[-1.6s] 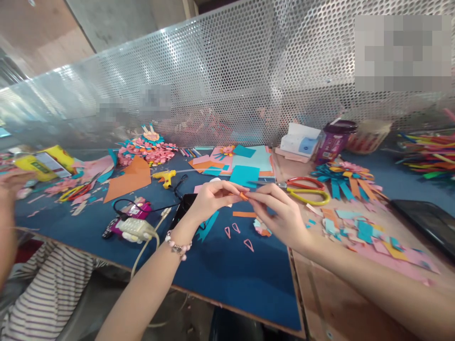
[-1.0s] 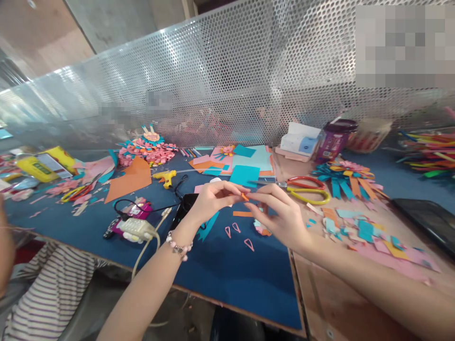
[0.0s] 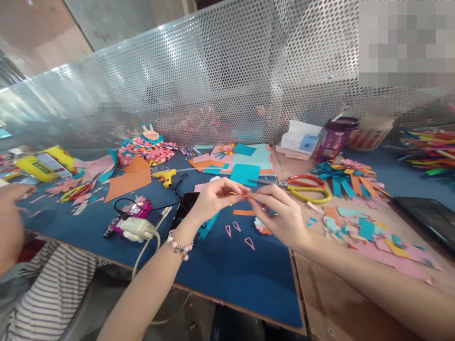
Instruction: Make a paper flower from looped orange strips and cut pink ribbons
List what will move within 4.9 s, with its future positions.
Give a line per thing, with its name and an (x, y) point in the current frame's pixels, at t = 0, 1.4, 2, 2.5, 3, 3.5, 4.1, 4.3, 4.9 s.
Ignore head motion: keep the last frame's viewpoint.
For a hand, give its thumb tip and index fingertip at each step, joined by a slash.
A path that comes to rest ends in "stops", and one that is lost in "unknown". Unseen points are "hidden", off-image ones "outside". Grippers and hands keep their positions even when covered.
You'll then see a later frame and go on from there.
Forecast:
small orange paper loop: (245, 193) (246, 193) (246, 195) (247, 194) (255, 211) stops
pastel paper flower: (262, 226) (262, 226) (262, 226) (262, 226) (265, 219) (267, 219) stops
left hand: (243, 199)/(240, 195) (244, 200)/(240, 196) (245, 201)/(241, 198) (244, 200)/(242, 197) (251, 216)/(251, 214) (251, 219)/(252, 220) stops
right hand: (254, 201)/(245, 197) (255, 199)/(251, 197) (255, 199)/(252, 198) (263, 195)/(260, 188) (267, 213)/(266, 208) (264, 217)/(263, 213) (264, 219)/(262, 216) stops

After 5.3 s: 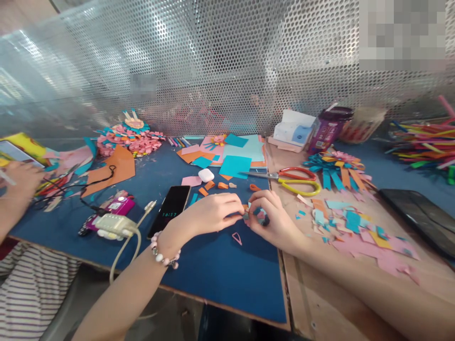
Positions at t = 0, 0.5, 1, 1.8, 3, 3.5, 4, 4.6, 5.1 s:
small orange paper loop: (245, 208) (245, 209) (245, 209) (245, 208) (240, 203) (242, 206) (242, 202) (242, 201) (239, 198)
left hand: (241, 217)/(242, 217) (240, 215)/(241, 216) (240, 215)/(241, 216) (240, 215)/(241, 216) (233, 204)/(236, 205) (237, 206)/(239, 207) (235, 205)/(238, 206) (235, 205)/(239, 205) (232, 201)/(236, 203)
right hand: (253, 216)/(252, 215) (252, 215)/(251, 211) (253, 215)/(251, 214) (252, 216)/(250, 214) (254, 209)/(246, 201) (250, 214)/(244, 200) (259, 211)/(247, 202) (259, 209)/(249, 203) (255, 206)/(251, 207)

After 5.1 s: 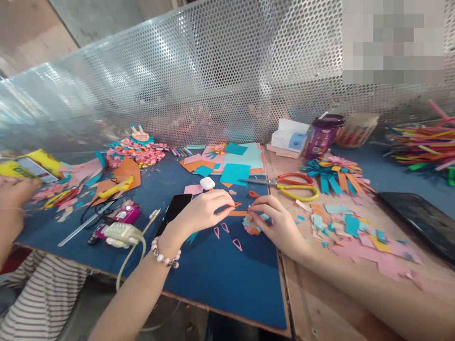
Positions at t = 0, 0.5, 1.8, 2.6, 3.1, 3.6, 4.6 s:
small orange paper loop: (237, 205) (239, 208) (241, 210) (243, 213) (221, 180) (236, 193) (229, 195)
left hand: (231, 208)/(235, 209) (233, 211)/(236, 211) (235, 211)/(239, 213) (241, 215)/(241, 216) (218, 184)/(218, 183) (231, 198)/(234, 197) (224, 197)/(226, 199)
right hand: (253, 212)/(249, 213) (253, 212)/(252, 214) (253, 213)/(249, 212) (254, 212)/(252, 214) (281, 188)/(286, 191) (270, 193)/(276, 197) (259, 211)/(254, 200)

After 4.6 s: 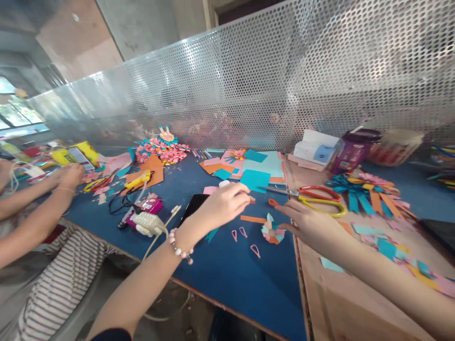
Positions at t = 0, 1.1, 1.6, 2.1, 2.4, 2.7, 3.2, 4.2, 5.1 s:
small orange paper loop: (252, 200) (238, 203) stops
yellow hot glue gun: (141, 179) (141, 179) (146, 159) (151, 140) (154, 130) hidden (261, 173) (276, 204) (270, 215)
orange paper strip: (252, 219) (252, 219) (252, 219) (252, 219) (252, 219) (252, 219) (252, 219) hidden (230, 176)
left hand: (248, 202)/(248, 204) (186, 171)/(185, 173) unknown
right hand: (280, 221)/(275, 209) (281, 223)/(278, 225) (283, 218)/(280, 222) (283, 216)/(281, 222) (266, 205)/(257, 203) (228, 171)/(227, 161) unknown

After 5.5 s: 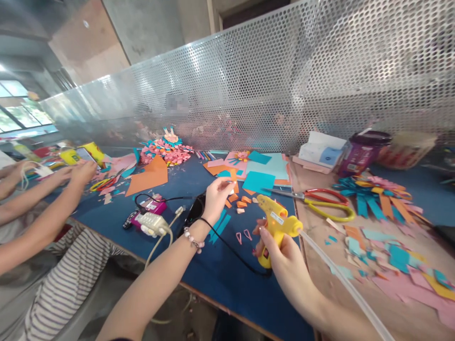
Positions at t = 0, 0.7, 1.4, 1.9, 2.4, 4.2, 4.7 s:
yellow hot glue gun: (277, 221) (268, 225) (266, 224) (266, 224) (268, 223) (178, 172) (178, 174)
orange paper strip: (234, 177) (242, 189) (243, 189) (243, 190) (241, 189) hidden hidden
left hand: (235, 183)/(234, 182) (241, 188)/(240, 187) stops
right hand: (261, 226)/(257, 233) (258, 226)/(252, 239) (256, 227)/(256, 245) (255, 227)/(255, 245) (257, 226)/(256, 243) (165, 173)/(167, 175) unknown

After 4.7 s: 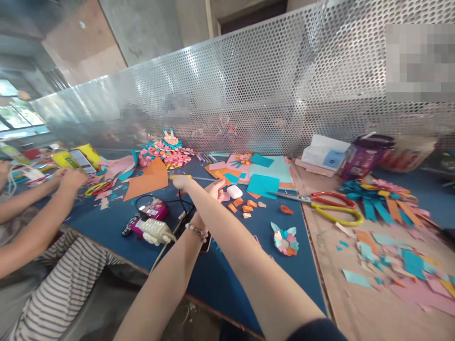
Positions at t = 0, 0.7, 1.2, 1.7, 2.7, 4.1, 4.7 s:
orange paper strip: hidden (245, 187) (257, 199) (259, 203) (267, 208) (284, 223) (285, 223)

